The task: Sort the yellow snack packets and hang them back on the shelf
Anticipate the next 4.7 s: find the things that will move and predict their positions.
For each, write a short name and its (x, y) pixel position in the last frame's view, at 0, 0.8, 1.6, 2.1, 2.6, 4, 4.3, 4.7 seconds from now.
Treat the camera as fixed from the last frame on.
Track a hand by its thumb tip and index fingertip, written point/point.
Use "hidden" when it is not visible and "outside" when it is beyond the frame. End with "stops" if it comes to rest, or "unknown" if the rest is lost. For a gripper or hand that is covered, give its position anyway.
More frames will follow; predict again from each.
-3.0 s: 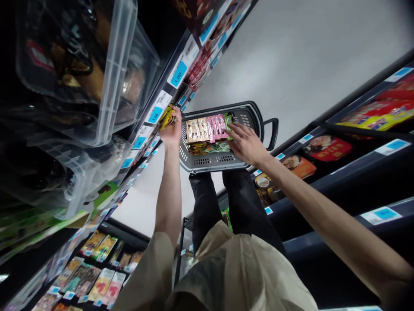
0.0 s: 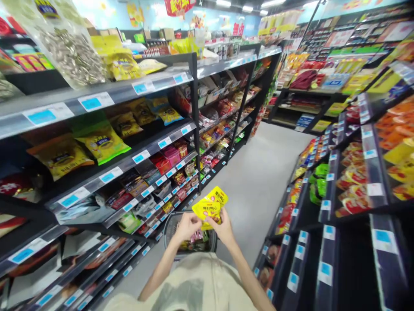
bunch of yellow snack packets: (210, 207) (202, 206) (219, 216) (221, 222) (214, 215) (200, 219) (203, 217) (197, 219)
left hand: (200, 222)/(197, 226) (187, 206)/(186, 211) (222, 240)/(223, 238) (215, 230)/(200, 212) unknown

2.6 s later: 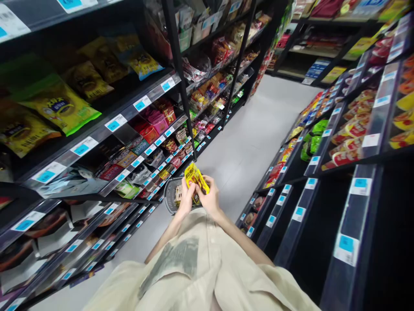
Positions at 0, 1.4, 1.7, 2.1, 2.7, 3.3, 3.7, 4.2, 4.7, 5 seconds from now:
bunch of yellow snack packets: (196, 179) (187, 183) (190, 181) (182, 184) (184, 188) (187, 185) stops
right hand: (196, 186)/(202, 179) (198, 186)/(203, 178) (207, 180)/(211, 177) (190, 193)/(183, 187) (189, 190)/(190, 183) (195, 186)/(193, 184) (200, 181)/(200, 180) (199, 184)/(199, 181) (206, 180)/(207, 178) (209, 177)/(210, 177)

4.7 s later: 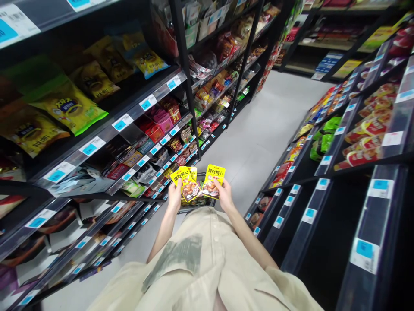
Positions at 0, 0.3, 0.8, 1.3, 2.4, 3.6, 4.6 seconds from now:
bunch of yellow snack packets: (195, 183) (195, 183) (199, 188) (201, 192) (188, 203) (182, 212) (180, 211)
left hand: (182, 178)/(184, 179) (181, 177)/(177, 173) (195, 181)/(194, 189) (200, 188)/(195, 182) unknown
right hand: (213, 180)/(214, 178) (216, 177)/(217, 177) (197, 193)/(197, 186) (197, 197)/(199, 190) (191, 209)/(190, 203) (186, 211)/(180, 201) (179, 216)/(179, 210)

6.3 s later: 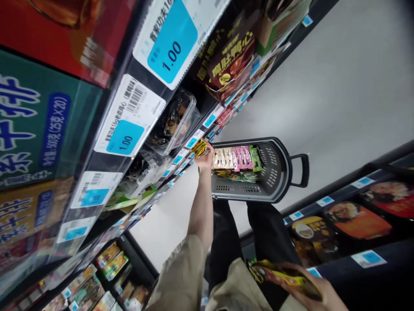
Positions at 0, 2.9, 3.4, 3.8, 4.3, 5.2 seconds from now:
bunch of yellow snack packets: (283, 279) (197, 144) stops
left hand: (197, 149)/(205, 140) (197, 147)/(202, 139) (220, 187)/(221, 183) (222, 176)/(225, 171) (224, 176)/(227, 174) (223, 174)/(225, 175)
right hand: (284, 286)/(278, 268) (251, 197)/(247, 193) (262, 207)/(259, 201) (267, 205)/(258, 196) stops

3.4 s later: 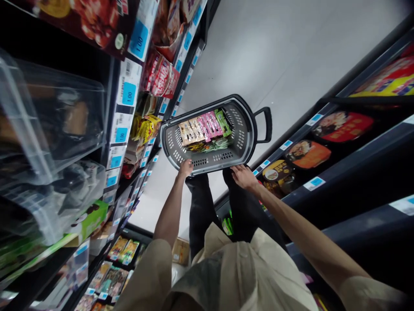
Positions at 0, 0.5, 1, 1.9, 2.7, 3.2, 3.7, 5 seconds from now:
bunch of yellow snack packets: (196, 147) (198, 145) (199, 146) (197, 147) (250, 270) outside outside outside
left hand: (192, 165)/(193, 161) (194, 151)/(196, 145) (196, 150)/(199, 147) (195, 149)/(198, 149) (250, 288)/(239, 268) unknown
right hand: (233, 173)/(230, 168) (238, 168)/(230, 162) (239, 168)/(230, 163) (239, 168)/(229, 163) (256, 287)/(242, 250) outside outside outside

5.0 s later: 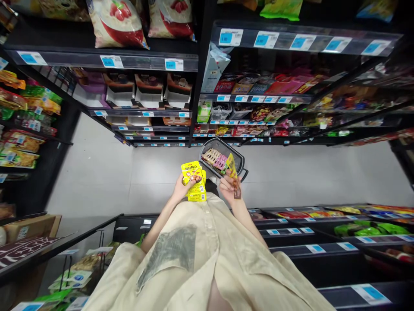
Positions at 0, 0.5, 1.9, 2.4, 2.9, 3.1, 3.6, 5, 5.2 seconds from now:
bunch of yellow snack packets: (194, 181) (197, 184) (200, 187) (179, 180) (198, 184) (199, 185) (199, 188) (188, 188) (186, 190)
left hand: (196, 180)/(192, 174) (189, 177)/(196, 180) (189, 177)/(182, 167) (175, 173)/(167, 164) (186, 177)/(181, 167) (192, 181)/(185, 169) (200, 189)/(190, 171) (183, 182)/(195, 179) unknown
right hand: (235, 174)/(227, 174) (200, 185)/(204, 182) (205, 191)/(207, 183) (219, 186)/(219, 181) unknown

